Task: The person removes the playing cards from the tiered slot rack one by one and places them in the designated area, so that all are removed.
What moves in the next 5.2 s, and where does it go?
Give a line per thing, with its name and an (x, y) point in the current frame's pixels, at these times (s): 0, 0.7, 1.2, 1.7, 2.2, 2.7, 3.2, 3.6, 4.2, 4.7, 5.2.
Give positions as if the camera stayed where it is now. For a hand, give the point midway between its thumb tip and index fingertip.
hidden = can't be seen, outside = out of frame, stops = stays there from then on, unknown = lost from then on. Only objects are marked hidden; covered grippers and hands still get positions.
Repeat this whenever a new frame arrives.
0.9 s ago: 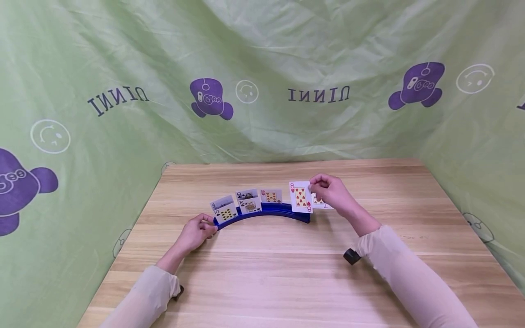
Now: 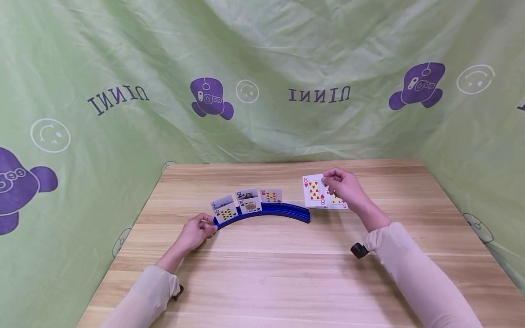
eight of hearts playing card: (314, 190) (322, 188) (331, 188) (338, 188) (343, 188) (348, 192) (350, 195) (352, 195) stops
right hand: (324, 179) (334, 176) (341, 176) (349, 176) (354, 177) (358, 180) (361, 182) (364, 184) (367, 187) (364, 187) (357, 186)

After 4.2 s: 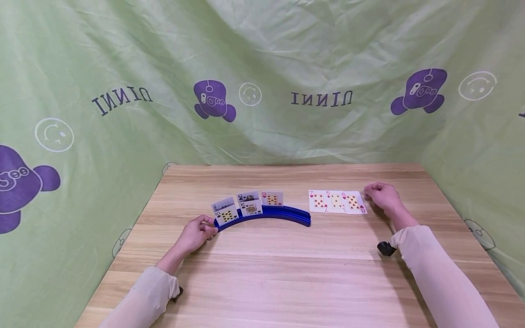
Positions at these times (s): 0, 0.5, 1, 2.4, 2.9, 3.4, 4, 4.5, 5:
right hand: (368, 191) (366, 191) (358, 190) (341, 188) (334, 188) (327, 189) (318, 190) (311, 189) (304, 191)

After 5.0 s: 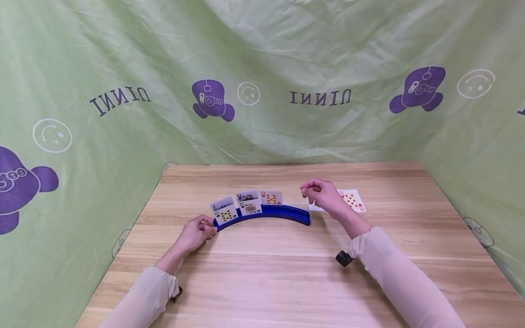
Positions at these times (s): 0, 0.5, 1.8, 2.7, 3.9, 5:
nine of hearts playing card: (272, 199) (272, 199) (272, 199) (274, 198) (286, 194) (305, 190)
right hand: (303, 190) (296, 192) (282, 195) (283, 194) (295, 186) (315, 181)

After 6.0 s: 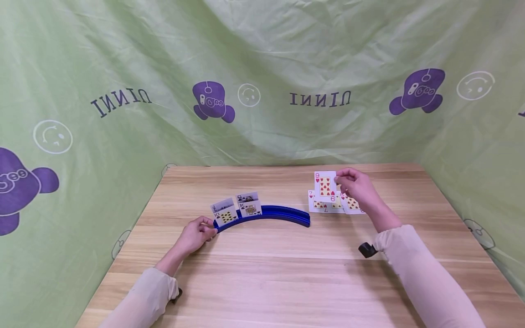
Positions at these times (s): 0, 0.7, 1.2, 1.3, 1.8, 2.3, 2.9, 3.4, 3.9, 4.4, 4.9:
nine of hearts playing card: (325, 186) (335, 185) (343, 185) (344, 186) (352, 187) (359, 190) (367, 192) (372, 197) (374, 200) stops
right hand: (337, 178) (346, 177) (355, 177) (356, 177) (364, 178) (370, 180) (378, 183) (382, 185) (386, 189) stops

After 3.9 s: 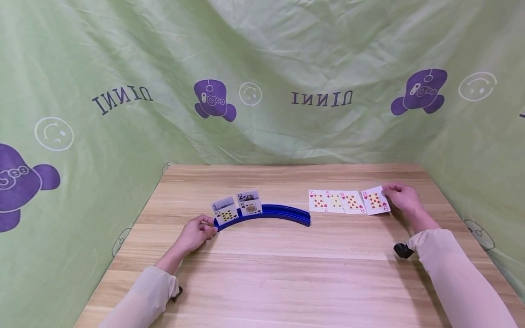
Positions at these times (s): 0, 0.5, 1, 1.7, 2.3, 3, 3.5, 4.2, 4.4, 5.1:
right hand: (386, 189) (389, 191) (386, 191) (380, 190) (364, 187) (353, 188) (345, 190) (328, 193) (324, 194) (309, 197)

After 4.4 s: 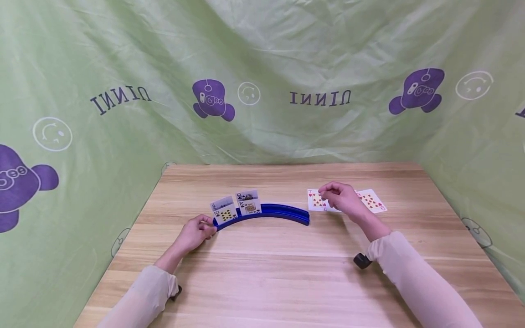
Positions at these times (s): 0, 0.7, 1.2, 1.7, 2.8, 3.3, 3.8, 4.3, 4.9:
right hand: (322, 193) (308, 196) (300, 198) (290, 199) (275, 203) (269, 203) (265, 203) (260, 204) (260, 204)

